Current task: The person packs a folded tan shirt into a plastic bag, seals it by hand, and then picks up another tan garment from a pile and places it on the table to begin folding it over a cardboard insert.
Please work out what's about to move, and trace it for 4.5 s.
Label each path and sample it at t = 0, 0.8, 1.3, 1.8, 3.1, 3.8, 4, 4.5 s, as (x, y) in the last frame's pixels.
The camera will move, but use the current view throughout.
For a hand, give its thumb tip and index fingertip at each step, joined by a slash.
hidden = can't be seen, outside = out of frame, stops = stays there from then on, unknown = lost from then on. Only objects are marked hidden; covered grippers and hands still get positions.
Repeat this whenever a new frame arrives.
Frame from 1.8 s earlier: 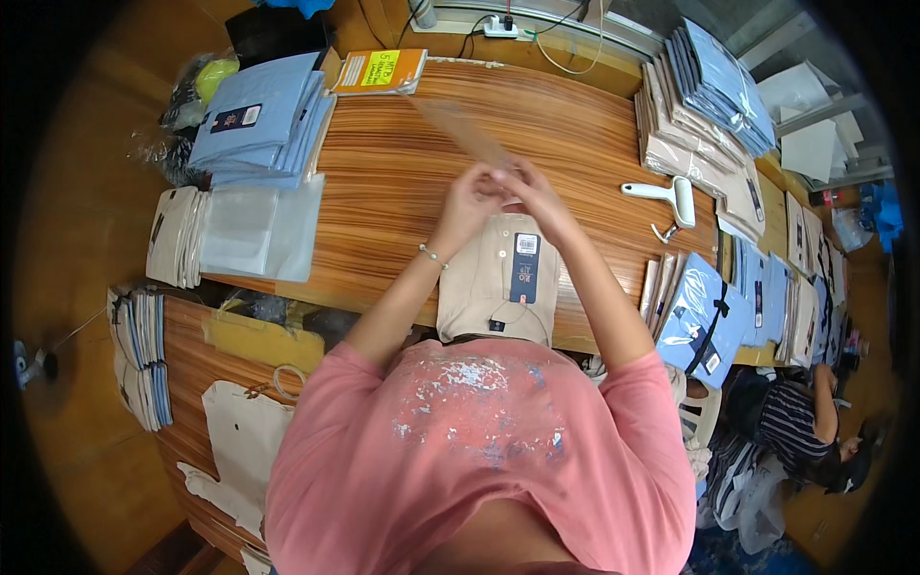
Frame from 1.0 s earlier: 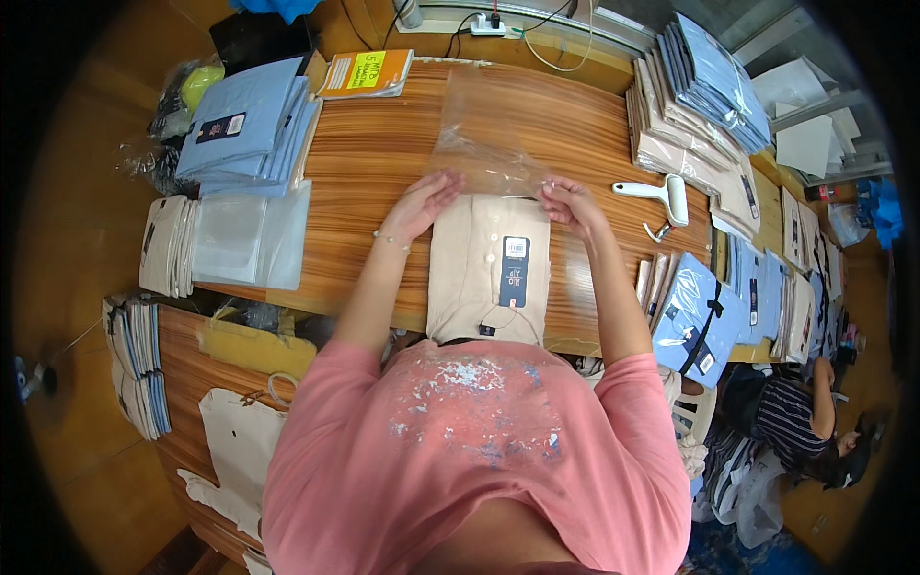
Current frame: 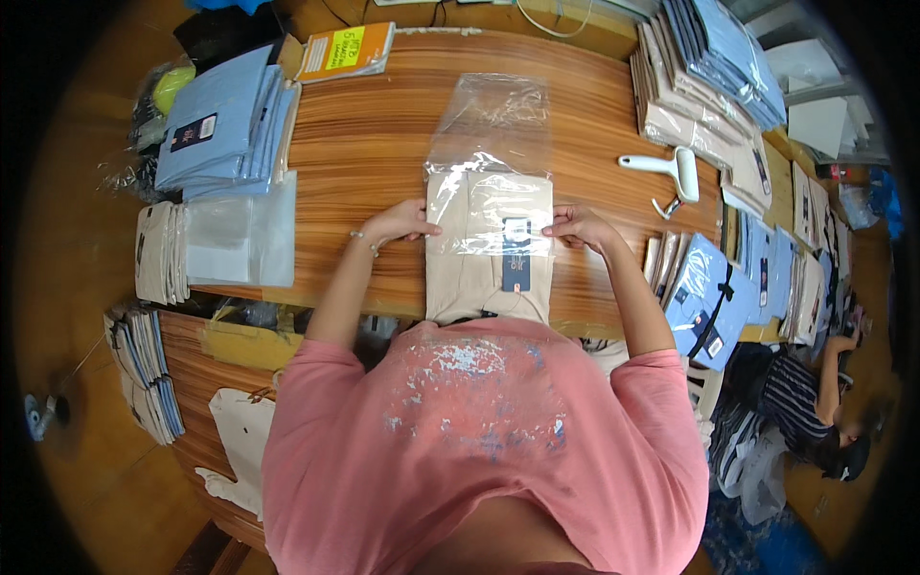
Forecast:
folded tan shirt with navy tag: (489, 247) (484, 256) (484, 252) (478, 218) (499, 220) (502, 236) (520, 241) (563, 254)
clear plastic bag: (492, 161) (483, 246) (481, 251) (474, 222) (462, 217) (463, 231) (474, 230) (491, 227)
left hand: (440, 232)/(443, 219) (434, 318)/(435, 314) (429, 327)/(433, 320) (421, 298)/(418, 276) (486, 305)/(493, 257) (404, 196)/(412, 190) (390, 185)/(411, 179) (391, 186)/(401, 166)
right hand: (545, 234)/(542, 227) (536, 328)/(536, 320) (528, 326)/(534, 329) (521, 283)/(524, 285) (517, 230)/(505, 241) (531, 205)/(511, 206) (541, 205)/(526, 200) (567, 198)/(551, 181)

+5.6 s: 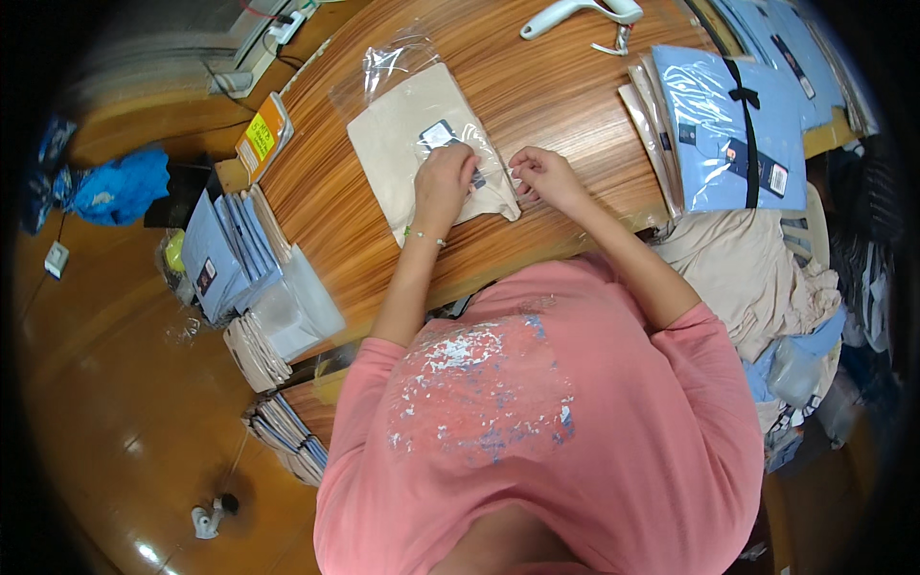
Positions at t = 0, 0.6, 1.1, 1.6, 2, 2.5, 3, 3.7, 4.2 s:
left hand: (484, 169)/(470, 157) (485, 149)/(484, 138) (466, 119)/(467, 108) (485, 164)/(476, 160) (484, 161)/(475, 159) (494, 176)/(485, 169) (489, 179)/(480, 171) (492, 178)/(481, 170) (393, 171)/(392, 167)
right hand: (515, 170)/(512, 166) (488, 189)/(493, 182) (492, 202)/(498, 197) (499, 169)/(500, 171) (496, 163)/(498, 168) (500, 168)/(499, 174) (500, 170)/(501, 170) (520, 169)/(523, 177) (511, 144)/(516, 141)

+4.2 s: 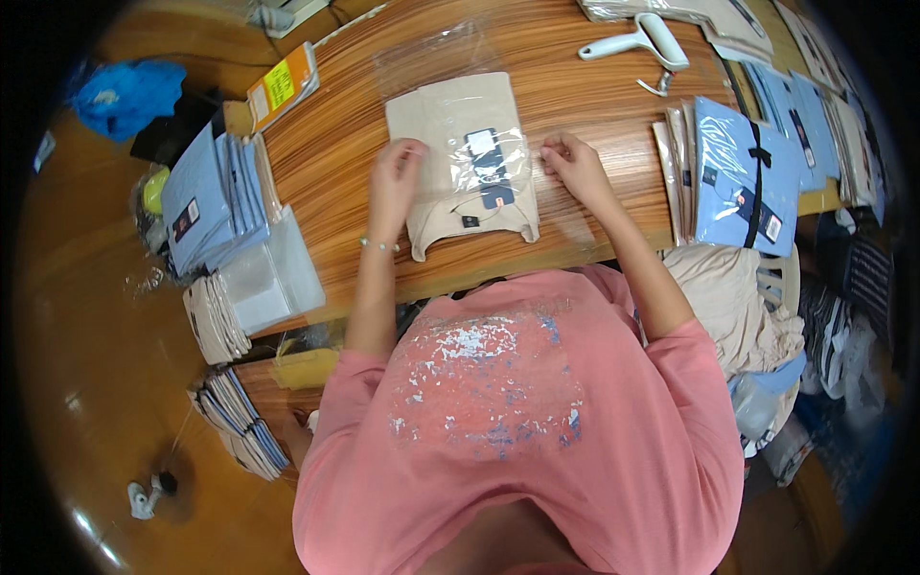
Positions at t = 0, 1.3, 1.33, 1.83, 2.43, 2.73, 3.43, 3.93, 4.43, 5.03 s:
folded tan shirt with navy tag: (460, 161) (445, 138) (440, 137) (436, 142) (441, 141) (435, 139) (444, 136) (442, 143) (438, 148) (461, 123)
clear plastic bag: (451, 115) (450, 147) (445, 148) (439, 151) (445, 149) (440, 147) (450, 148) (448, 154) (440, 154) (464, 138)
left hand: (421, 151)/(418, 148) (413, 231)/(406, 216) (408, 227)/(398, 212) (495, 229)/(492, 210) (492, 250)/(494, 241) (507, 240)/(508, 217) (517, 228)/(489, 181) (491, 257)/(480, 230) (466, 198)/(447, 150) (487, 206)/(527, 201)
right hand: (541, 150)/(544, 149) (528, 188)/(528, 178) (527, 183)/(529, 169) (488, 206)/(490, 200) (498, 214)/(498, 211) (490, 201)/(488, 197) (523, 165)/(526, 153) (506, 177)/(502, 155) (493, 194)/(478, 166) (539, 147)/(542, 118)

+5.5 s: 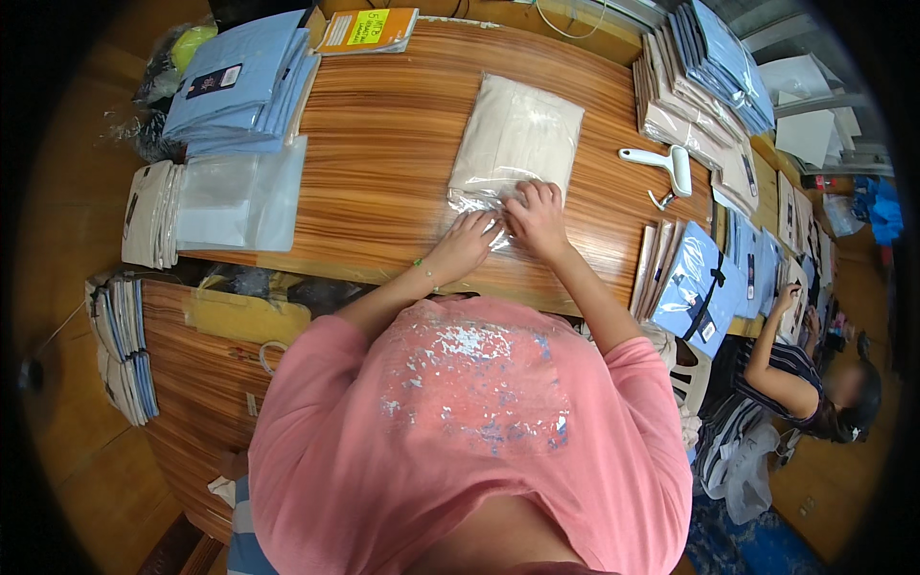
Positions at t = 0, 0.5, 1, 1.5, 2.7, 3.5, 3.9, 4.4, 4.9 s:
left hand: (488, 248)/(500, 224) (493, 248)/(504, 226) (493, 249)/(505, 226) (496, 247)/(505, 222) (500, 234)/(490, 193) (536, 206)/(559, 205) (524, 218)/(550, 214) (527, 215)/(553, 208) (527, 214)/(552, 207)
right hand: (515, 213)/(507, 195) (517, 203)/(502, 175) (513, 205)/(497, 174) (517, 196)/(501, 167) (509, 190)/(504, 160) (470, 228)/(469, 211) (468, 229)/(466, 220) (473, 243)/(470, 234) (500, 271)/(496, 260)

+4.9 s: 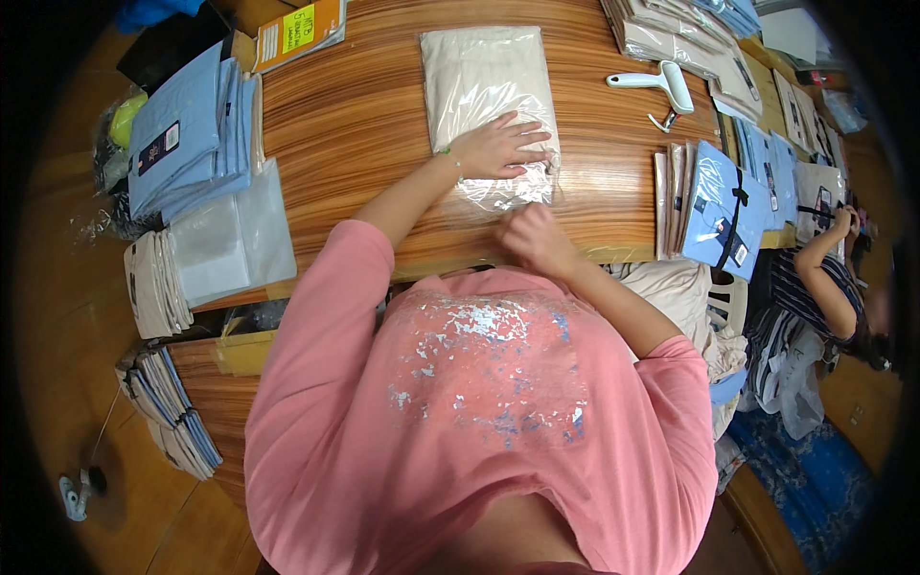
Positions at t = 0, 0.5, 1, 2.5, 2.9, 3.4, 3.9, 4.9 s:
clear plastic bag: (492, 116) (490, 115) (494, 122) (494, 125) (492, 125) (493, 121) (488, 99) (493, 93)
left hand: (526, 169)/(550, 155) (524, 167)/(548, 152) (525, 167)/(549, 153) (435, 191)/(439, 180) (440, 190)/(441, 179) (448, 183)/(449, 175) (430, 129)/(432, 135) (432, 93)/(435, 98)
right hand: (513, 237)/(506, 227) (536, 200)/(533, 196) (547, 230)/(542, 220) (571, 177)/(565, 172) (567, 183)/(562, 174) (560, 170)/(562, 166) (556, 112)/(553, 113) (551, 105)/(547, 99)

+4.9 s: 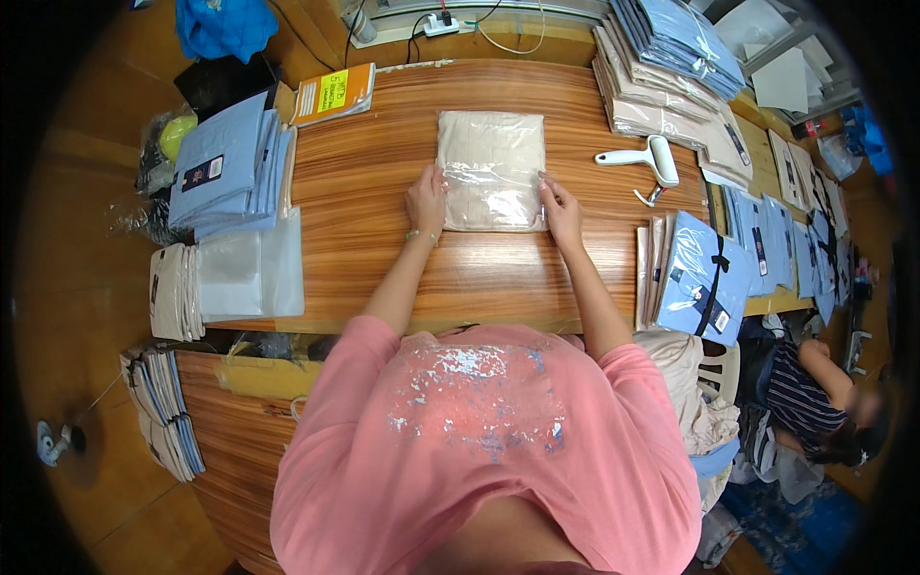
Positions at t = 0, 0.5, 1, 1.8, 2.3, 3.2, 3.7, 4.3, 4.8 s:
left hand: (438, 169)/(441, 173) (440, 167)/(441, 174) (449, 169)/(439, 177) (455, 194)/(441, 169) unknown
right hand: (542, 184)/(541, 177) (542, 175)/(544, 178) (539, 174)/(542, 178) (540, 173)/(540, 175) (546, 168)/(543, 166) (553, 162)/(555, 155) (546, 159)/(547, 172) (531, 162)/(535, 172) (533, 167)/(537, 168)

